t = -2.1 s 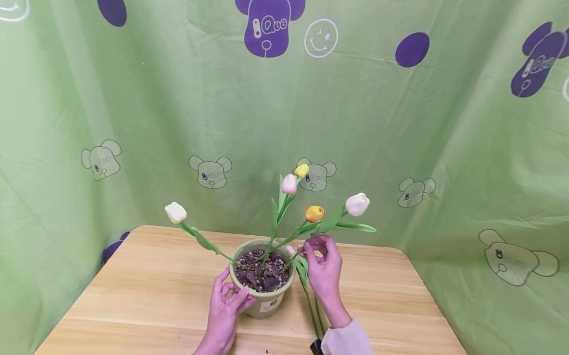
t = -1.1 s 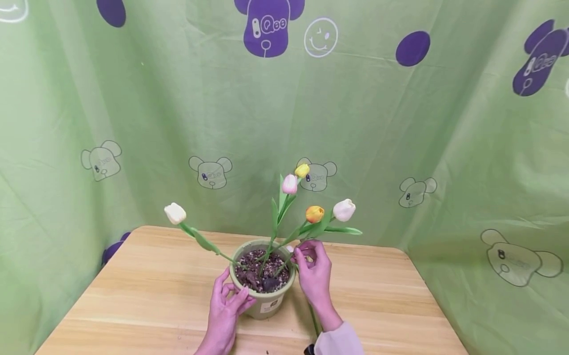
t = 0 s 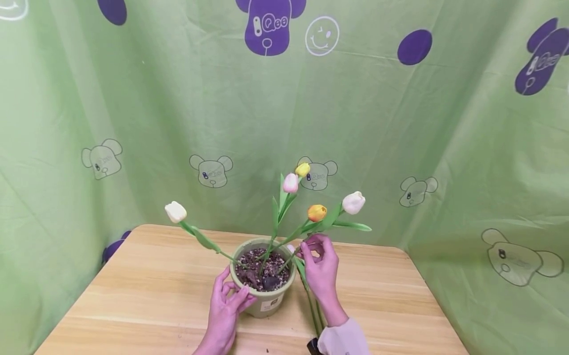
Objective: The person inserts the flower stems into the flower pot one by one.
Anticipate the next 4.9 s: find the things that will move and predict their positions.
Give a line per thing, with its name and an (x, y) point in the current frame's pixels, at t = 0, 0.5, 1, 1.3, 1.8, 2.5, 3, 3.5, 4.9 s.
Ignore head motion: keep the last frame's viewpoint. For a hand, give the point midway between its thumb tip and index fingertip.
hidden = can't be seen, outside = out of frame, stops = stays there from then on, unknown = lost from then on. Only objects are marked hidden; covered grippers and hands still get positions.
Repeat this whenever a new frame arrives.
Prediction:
white tulip: (320, 230) (312, 233) (305, 238) (303, 239) (297, 235) (293, 229) (302, 232) (309, 234) (315, 237)
right hand: (317, 241) (310, 246) (304, 251) (301, 253) (296, 252) (294, 252) (299, 250) (303, 250) (333, 258)

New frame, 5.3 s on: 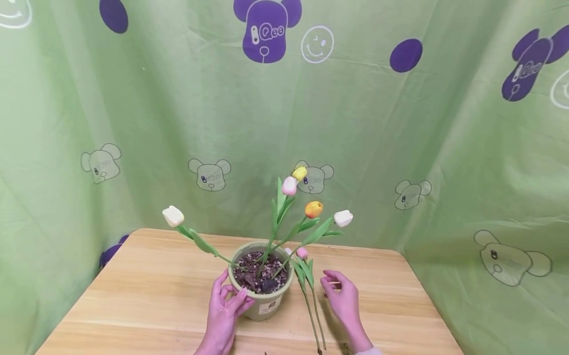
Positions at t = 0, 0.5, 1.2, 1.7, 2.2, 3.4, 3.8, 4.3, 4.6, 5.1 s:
pink tulip: (311, 288) (311, 288) (311, 290) (312, 290) (317, 290) (353, 265) (350, 262) (336, 250) (321, 246) (309, 243)
right hand: (335, 275) (330, 292) (326, 300) (327, 303) (331, 301) (353, 277) (348, 273) (333, 264) (319, 258) (306, 254)

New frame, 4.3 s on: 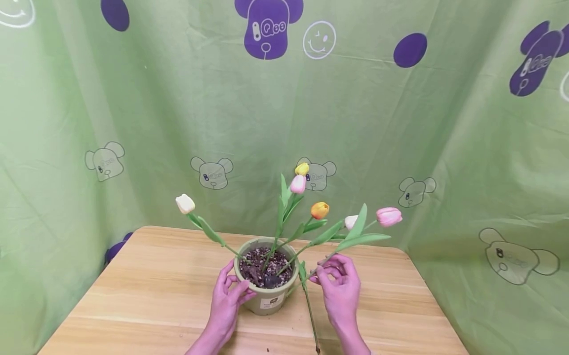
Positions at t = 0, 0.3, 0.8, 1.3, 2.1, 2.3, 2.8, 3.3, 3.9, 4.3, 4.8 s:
pink tulip: (339, 248) (324, 244) (311, 242) (301, 245) (283, 246) (280, 245) (285, 245) (282, 244) (295, 242) (283, 245) (269, 241)
right hand: (335, 262) (322, 256) (308, 252) (298, 256) (285, 260) (283, 260) (286, 259) (284, 258) (292, 253) (282, 256) (273, 258)

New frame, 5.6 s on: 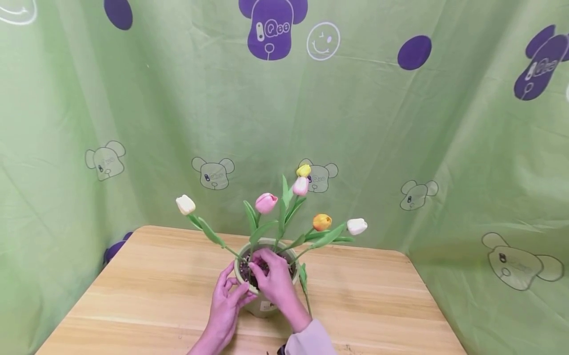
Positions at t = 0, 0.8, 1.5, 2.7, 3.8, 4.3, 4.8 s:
right hand: (265, 260) (262, 260) (264, 258) (316, 278) (330, 296) (319, 299) (320, 299)

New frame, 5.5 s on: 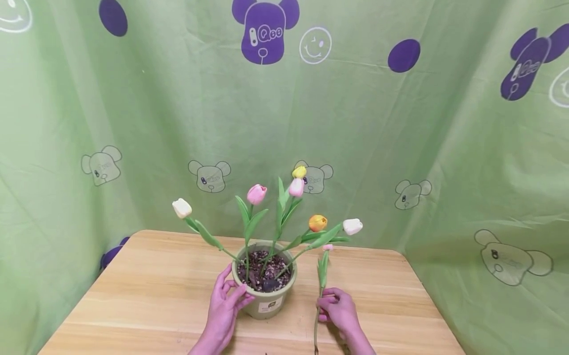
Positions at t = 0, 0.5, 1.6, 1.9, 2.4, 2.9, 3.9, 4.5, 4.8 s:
pale pink and white tulip: (321, 289) (334, 283) (358, 267) (353, 264) (340, 252) (331, 246) (311, 249) (297, 252) (292, 252)
right hand: (333, 295) (344, 289) (361, 272) (356, 268) (340, 258) (329, 251) (313, 258) (299, 263) (291, 265)

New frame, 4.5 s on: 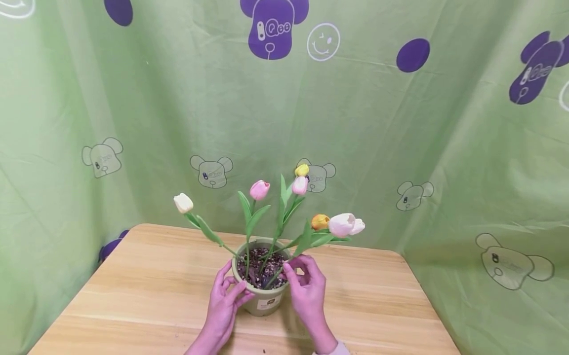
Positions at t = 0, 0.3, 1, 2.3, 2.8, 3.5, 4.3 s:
pale pink and white tulip: (299, 250) (294, 251) (279, 249) (262, 247) (262, 245) (243, 248) (243, 248)
right hand: (300, 262) (292, 264) (282, 261) (273, 270) (273, 269) (275, 269) (311, 270)

